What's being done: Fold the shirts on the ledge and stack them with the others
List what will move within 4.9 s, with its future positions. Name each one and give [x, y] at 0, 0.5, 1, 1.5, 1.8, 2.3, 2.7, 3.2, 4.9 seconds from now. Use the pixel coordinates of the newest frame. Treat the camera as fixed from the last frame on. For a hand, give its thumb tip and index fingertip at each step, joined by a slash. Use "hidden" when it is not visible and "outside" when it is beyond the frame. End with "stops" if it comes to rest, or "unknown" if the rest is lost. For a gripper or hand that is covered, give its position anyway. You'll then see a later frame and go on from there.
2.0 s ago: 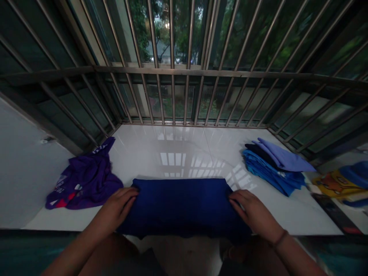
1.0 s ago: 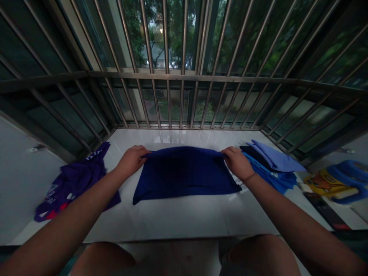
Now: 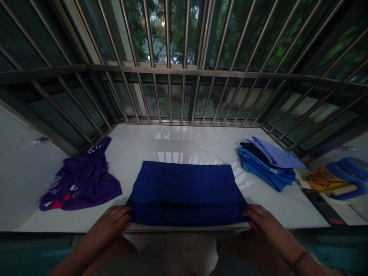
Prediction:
dark blue shirt: [186, 194] [186, 196] [186, 194] [186, 190] [187, 191] [186, 190] [187, 189] [185, 190] [202, 193]
left hand: [126, 222]/[131, 219] [141, 198]/[146, 195] [146, 178]/[148, 179] [143, 185]/[147, 183] [141, 194]/[144, 186] [160, 162]/[161, 158] [159, 181]/[158, 168] [147, 215]/[148, 193] [154, 212]/[157, 206]
right hand: [249, 220]/[242, 216] [231, 199]/[223, 193] [228, 174]/[223, 174] [232, 186]/[224, 184] [235, 195]/[229, 184] [210, 168]/[211, 160] [211, 167]/[213, 160] [215, 190]/[215, 175] [248, 178]/[251, 181]

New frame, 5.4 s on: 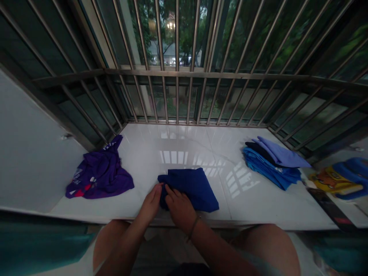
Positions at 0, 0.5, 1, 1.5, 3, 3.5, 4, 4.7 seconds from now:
dark blue shirt: [192, 189] [184, 190] [190, 189] [187, 188] [297, 156] stops
purple shirt with pink-striped sleeve: [101, 174] [101, 174] [101, 174] [101, 174] [101, 174] [101, 174] [101, 174] [115, 174]
left hand: [161, 186]/[164, 184] [171, 189]/[165, 180] [167, 197]/[164, 205] [173, 181]/[173, 174] [173, 186]/[173, 185] [173, 186]/[174, 185] [146, 177]/[146, 173] [124, 178]/[119, 177]
right hand: [169, 202]/[165, 199] [190, 176]/[187, 174] [198, 166]/[200, 171] [198, 177]/[203, 167] [291, 152]/[287, 153] [263, 174]/[269, 179] [232, 196]/[232, 193] [245, 186]/[243, 184]

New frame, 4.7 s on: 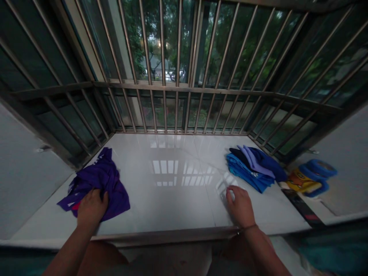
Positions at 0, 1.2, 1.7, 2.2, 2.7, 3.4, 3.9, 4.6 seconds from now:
dark blue shirt: [269, 163] [259, 153] [253, 148] [260, 155] [254, 145] [255, 159] stops
purple shirt with pink-striped sleeve: [97, 188] [101, 186] [101, 186] [102, 186] [102, 186] [102, 188] [138, 199] [153, 204]
folded lavender shirt: [256, 164] [246, 151] [248, 148] [254, 156] [250, 150] [255, 173] stops
left hand: [107, 191]/[102, 191] [109, 194]/[105, 193] [109, 193]/[103, 193] [109, 193]/[102, 193] [109, 192]/[102, 193] [107, 191]/[103, 195] [166, 223]/[171, 217] [124, 236]/[131, 221]
right hand: [228, 191]/[227, 189] [245, 154]/[255, 155] [257, 150]/[259, 152] [241, 158]/[247, 154] [253, 155]/[256, 148] [232, 176]/[234, 167] [170, 235]/[170, 211] [196, 195]/[195, 195]

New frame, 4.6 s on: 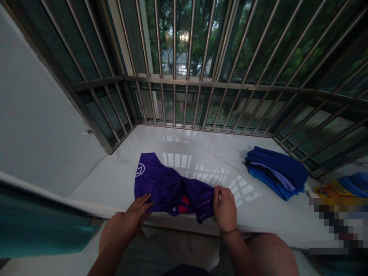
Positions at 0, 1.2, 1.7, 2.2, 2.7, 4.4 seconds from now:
purple shirt with pink-striped sleeve: [173, 192] [188, 247] [196, 233] [174, 232] [192, 191] [180, 191]
left hand: [145, 215]/[151, 203] [131, 223]/[130, 214] [137, 229]/[140, 218] unknown
right hand: [214, 190]/[212, 190] [263, 227]/[249, 216] [254, 230]/[251, 227] [273, 234]/[263, 225] [257, 153]/[254, 156] [199, 220]/[198, 201]

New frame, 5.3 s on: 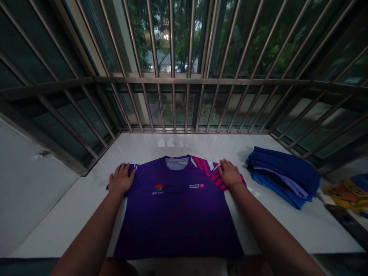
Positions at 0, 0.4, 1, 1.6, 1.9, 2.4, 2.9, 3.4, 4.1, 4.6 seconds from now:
left hand: [135, 169]/[129, 164] [130, 169]/[122, 165] [195, 165]/[199, 161] [190, 163]/[194, 161] [189, 162]/[193, 158] [192, 161]/[194, 158] [191, 161]/[192, 157] [193, 162]/[194, 156] [188, 161]/[184, 154] [127, 174]/[125, 177]
right hand: [219, 167]/[221, 162] [236, 175]/[236, 174] [240, 173]/[240, 179] [212, 205]/[210, 204] [208, 223]/[207, 222] [221, 214]/[216, 209] [231, 196]/[231, 198] [225, 200]/[222, 190] [218, 209]/[219, 193] [219, 208]/[219, 192]

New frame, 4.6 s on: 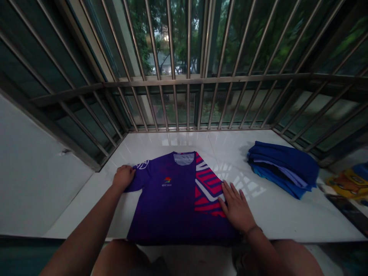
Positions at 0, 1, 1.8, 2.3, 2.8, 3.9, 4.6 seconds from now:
left hand: [134, 168]/[133, 171] [151, 194]/[155, 183] [139, 190]/[148, 184] [138, 190]/[147, 186] [137, 191]/[145, 187] [140, 190]/[144, 187] [150, 202]/[151, 198]
right hand: [220, 198]/[220, 184] [159, 192]/[160, 188] [166, 173]/[168, 171] [172, 156]/[176, 155] [168, 161]/[167, 161] [167, 201]/[165, 201] [169, 197]/[168, 197]

